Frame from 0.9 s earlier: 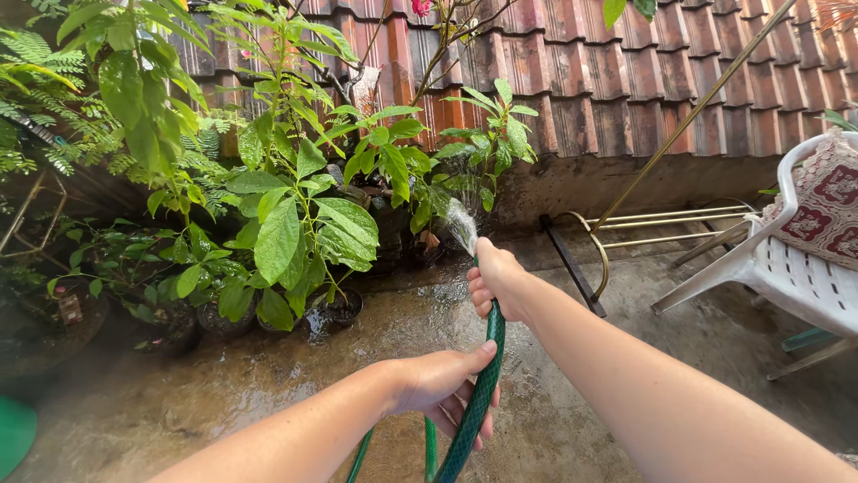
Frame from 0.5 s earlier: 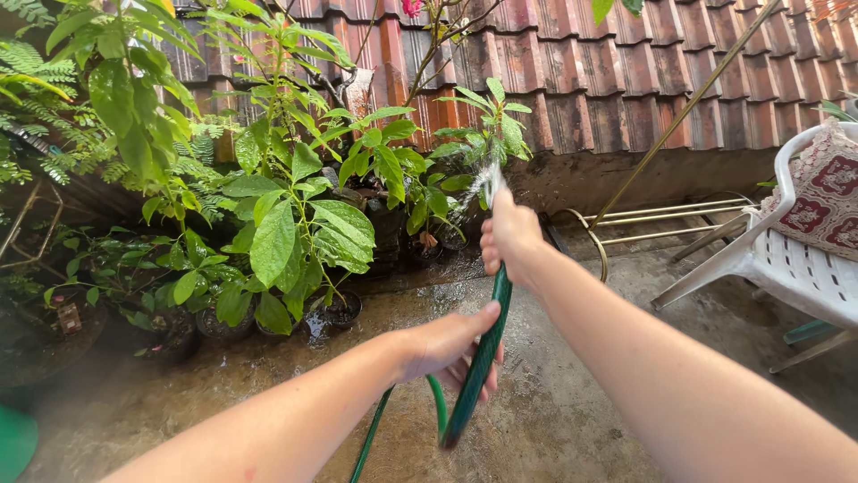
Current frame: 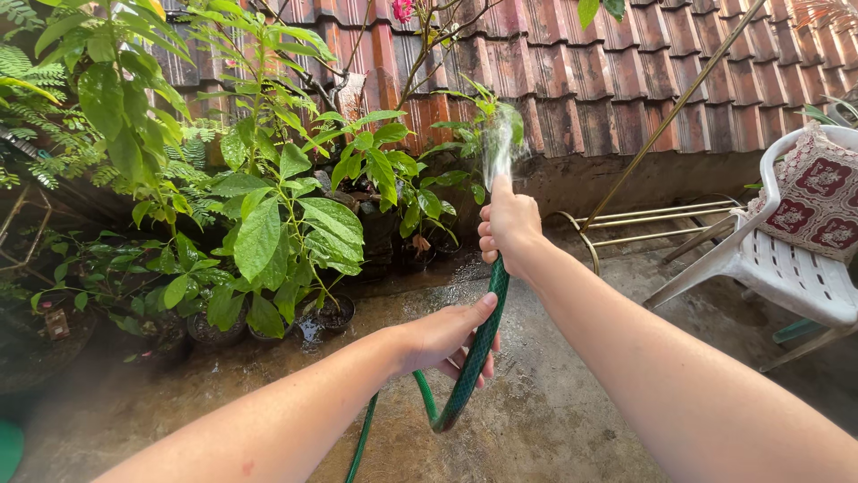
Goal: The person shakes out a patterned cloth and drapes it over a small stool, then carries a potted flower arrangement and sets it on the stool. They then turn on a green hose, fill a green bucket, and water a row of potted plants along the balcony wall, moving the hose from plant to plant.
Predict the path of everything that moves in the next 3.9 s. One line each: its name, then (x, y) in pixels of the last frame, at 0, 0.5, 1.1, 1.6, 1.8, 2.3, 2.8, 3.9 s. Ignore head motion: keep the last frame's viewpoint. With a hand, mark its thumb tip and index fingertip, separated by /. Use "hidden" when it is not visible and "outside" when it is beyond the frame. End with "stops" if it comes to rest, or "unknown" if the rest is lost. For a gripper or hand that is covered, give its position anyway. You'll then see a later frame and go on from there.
green garden hose: (484, 338) (482, 330) (481, 391) (470, 370) (463, 349) (463, 336) (459, 336) (480, 351)
left hand: (489, 290)/(491, 347) (487, 279)/(492, 336) (477, 350)/(486, 413) (464, 327)/(482, 384) (449, 302)/(479, 348) (436, 262)/(468, 298) (429, 266)/(460, 297) (438, 283)/(475, 322)
right hand: (501, 181)/(491, 213) (495, 167)/(487, 200) (459, 250)/(459, 282) (432, 223)/(436, 255) (416, 208)/(422, 237) (415, 199)/(420, 236) (403, 198)/(409, 239) (407, 235)/(416, 272)

